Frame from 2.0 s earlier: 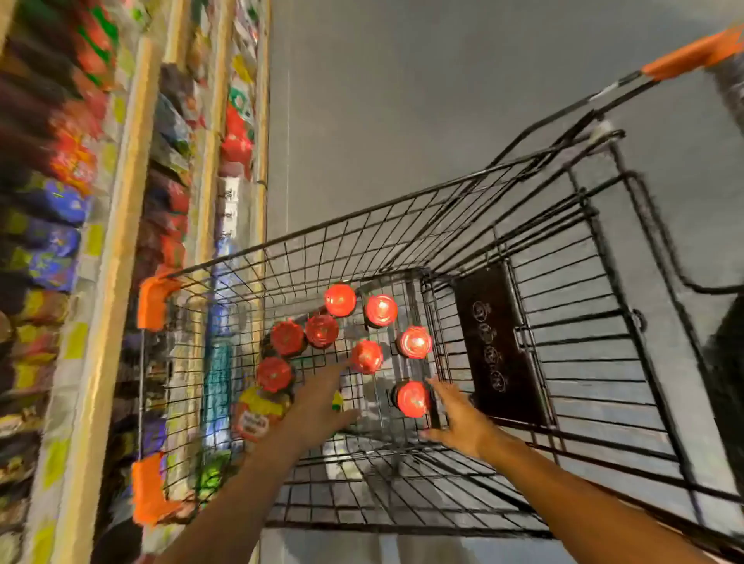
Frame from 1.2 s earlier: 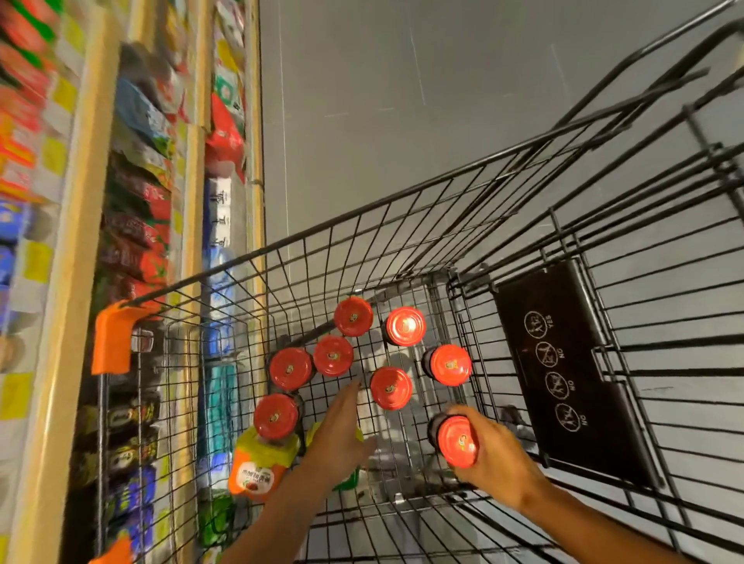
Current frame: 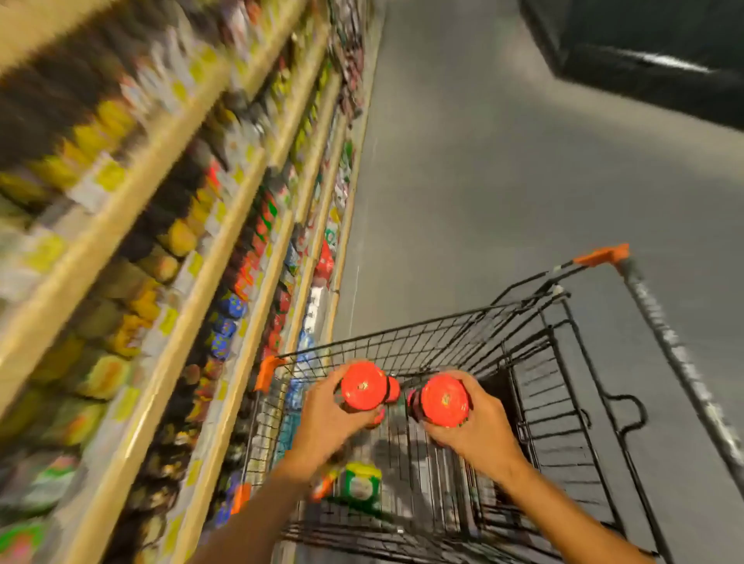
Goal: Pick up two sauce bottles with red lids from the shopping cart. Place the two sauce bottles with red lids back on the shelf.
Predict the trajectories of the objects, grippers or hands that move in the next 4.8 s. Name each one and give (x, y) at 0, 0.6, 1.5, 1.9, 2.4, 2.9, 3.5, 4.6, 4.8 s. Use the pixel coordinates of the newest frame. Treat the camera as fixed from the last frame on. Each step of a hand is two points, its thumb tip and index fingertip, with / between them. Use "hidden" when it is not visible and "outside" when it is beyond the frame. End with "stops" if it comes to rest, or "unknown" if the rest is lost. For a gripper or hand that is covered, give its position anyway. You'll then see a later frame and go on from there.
red-lidded sauce jar: (439, 401) (305, 349) hidden hidden hidden hidden hidden hidden hidden
red-lidded sauce jar: (365, 387) (121, 439) hidden hidden hidden hidden hidden hidden hidden
left hand: (380, 415)/(363, 368) (183, 460)/(76, 403) unknown
right hand: (422, 434)/(436, 385) (266, 417)/(289, 308) unknown

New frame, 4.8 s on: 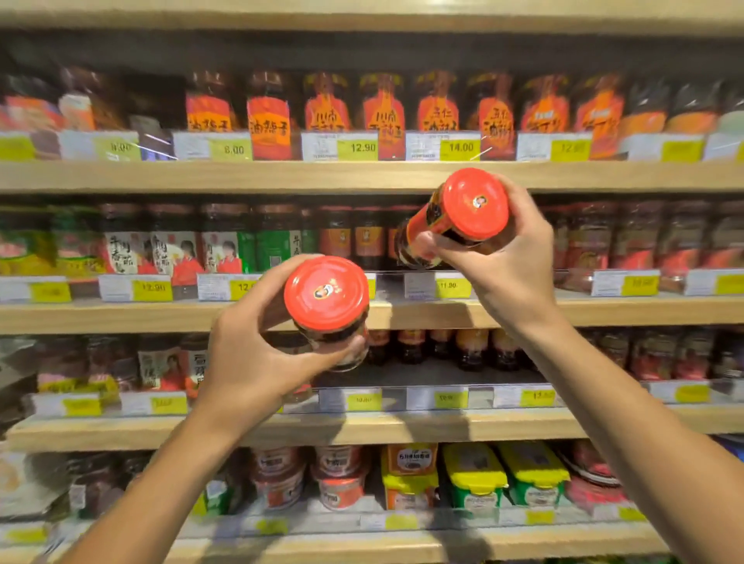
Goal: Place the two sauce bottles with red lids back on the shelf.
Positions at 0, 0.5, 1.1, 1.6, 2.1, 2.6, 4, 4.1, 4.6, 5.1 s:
red-lidded sauce jar: (456, 216) (427, 236) (413, 233) (408, 234) (411, 234) (411, 234) (411, 234) (411, 234) hidden hidden
red-lidded sauce jar: (331, 310) (303, 303) (320, 273) (315, 249) (330, 220) (349, 231) (373, 236) (373, 236) hidden hidden
left hand: (362, 354)/(328, 266) (334, 341)/(298, 257) (350, 301)/(307, 226) (347, 267)/(299, 205) (363, 239)/(304, 191) (376, 244)/(335, 220) (492, 348)/(481, 296) (524, 371)/(515, 315) outside outside
right hand: (425, 235)/(474, 181) (397, 248)/(431, 218) (390, 224)/(425, 236) (387, 245)/(432, 232) (411, 249)/(447, 232) (422, 248)/(451, 224) (529, 351)/(530, 289) (562, 373)/(564, 308) outside outside

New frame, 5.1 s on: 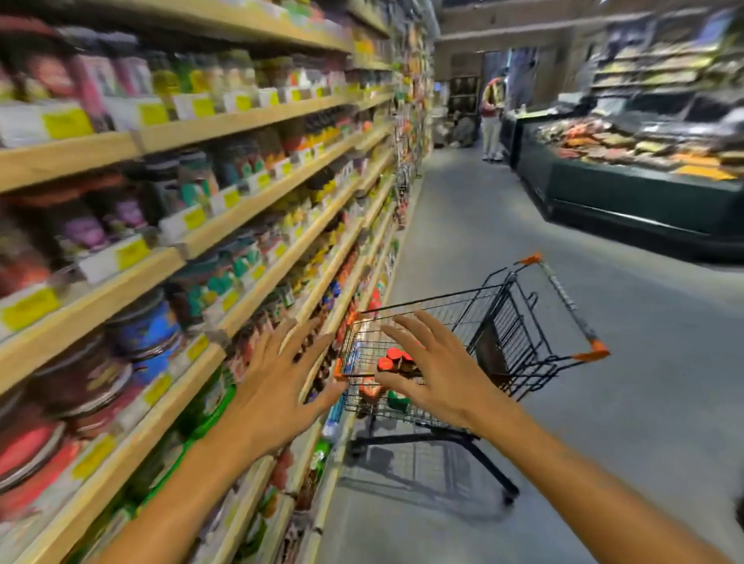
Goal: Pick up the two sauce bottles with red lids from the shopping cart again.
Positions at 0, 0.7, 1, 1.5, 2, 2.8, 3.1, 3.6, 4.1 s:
red-lidded sauce jar: (408, 366) (408, 366) (408, 366) (408, 366) (408, 366) (454, 374) (455, 375) (458, 376) (461, 367)
red-lidded sauce jar: (394, 357) (394, 357) (394, 357) (394, 357) (394, 357) (394, 357) (394, 357) (439, 358) (439, 350)
left hand: (341, 381)/(333, 329) (419, 349)/(413, 330) (414, 326)/(413, 310) (421, 315)/(423, 310) (438, 327)/(436, 324) (432, 364)/(433, 356) (435, 369)/(430, 357) (444, 367)/(435, 352) (446, 360)/(441, 343)
right hand: (380, 374)/(385, 322) (453, 348)/(460, 326) (440, 323)/(452, 308) (443, 316)/(456, 309) (457, 331)/(468, 327) (447, 381)/(459, 372) (445, 381)/(456, 372) (449, 381)/(460, 371) (451, 371)/(463, 363)

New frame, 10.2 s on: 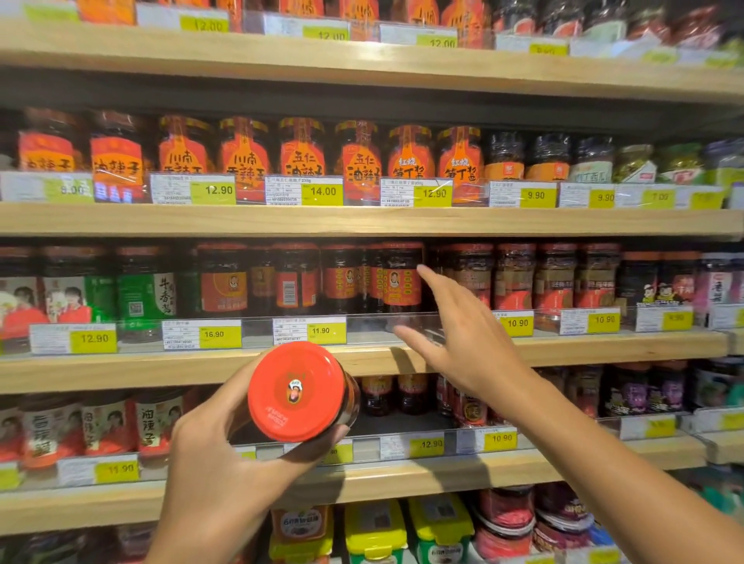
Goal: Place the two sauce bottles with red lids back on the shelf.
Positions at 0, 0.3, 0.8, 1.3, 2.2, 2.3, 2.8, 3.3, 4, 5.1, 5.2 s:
red-lidded sauce jar: (305, 394) (321, 328) (346, 263) (355, 276) (357, 281) (357, 281) (357, 281) (357, 281) hidden hidden hidden
left hand: (353, 464)/(313, 359) (371, 370)/(322, 293) (369, 287)/(333, 234) (379, 290)/(339, 255) (333, 361)/(311, 298) (317, 386)/(301, 323) (315, 481)/(316, 417) outside/(553, 490) outside outside outside
right hand: (398, 327)/(422, 266) (427, 376)/(433, 319) (436, 393)/(441, 340) (444, 394)/(443, 343) (443, 398)/(445, 348) (442, 402)/(445, 351) (464, 469)/(467, 409) outside/(657, 503) outside outside outside

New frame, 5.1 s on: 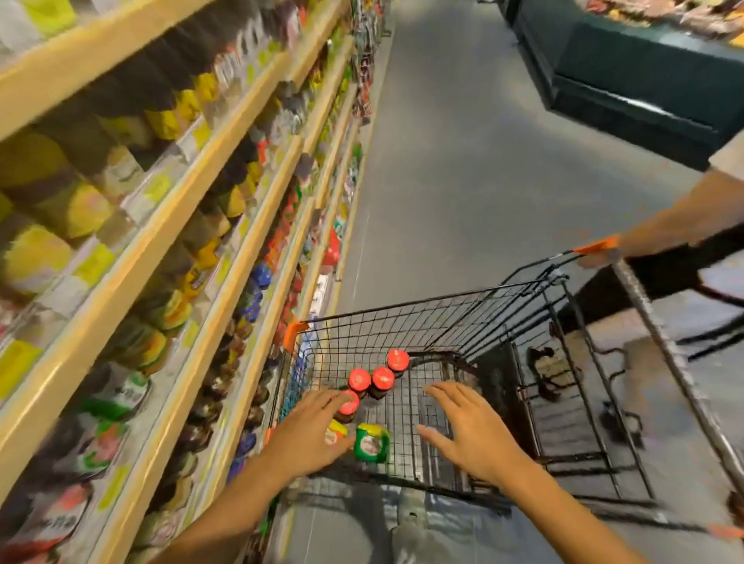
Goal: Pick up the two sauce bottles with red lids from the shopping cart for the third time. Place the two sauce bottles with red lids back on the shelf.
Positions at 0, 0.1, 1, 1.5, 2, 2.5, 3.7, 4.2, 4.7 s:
red-lidded sauce jar: (346, 405) (346, 405) (347, 402) (342, 402) (339, 394) (336, 363) outside hidden hidden
red-lidded sauce jar: (398, 363) (398, 363) (398, 363) (395, 360) (398, 366) (412, 342) (171, 496) hidden hidden
left hand: (357, 434)/(353, 392) (356, 416)/(349, 376) (360, 394)/(355, 397) (350, 416)/(346, 385) (356, 405)/(341, 375) (354, 376)/(337, 343) outside unknown
right hand: (417, 424)/(425, 383) (415, 402)/(420, 371) (388, 402)/(395, 383) (399, 381)/(403, 350) (394, 377)/(395, 354) (405, 355)/(409, 327) outside/(135, 478) unknown

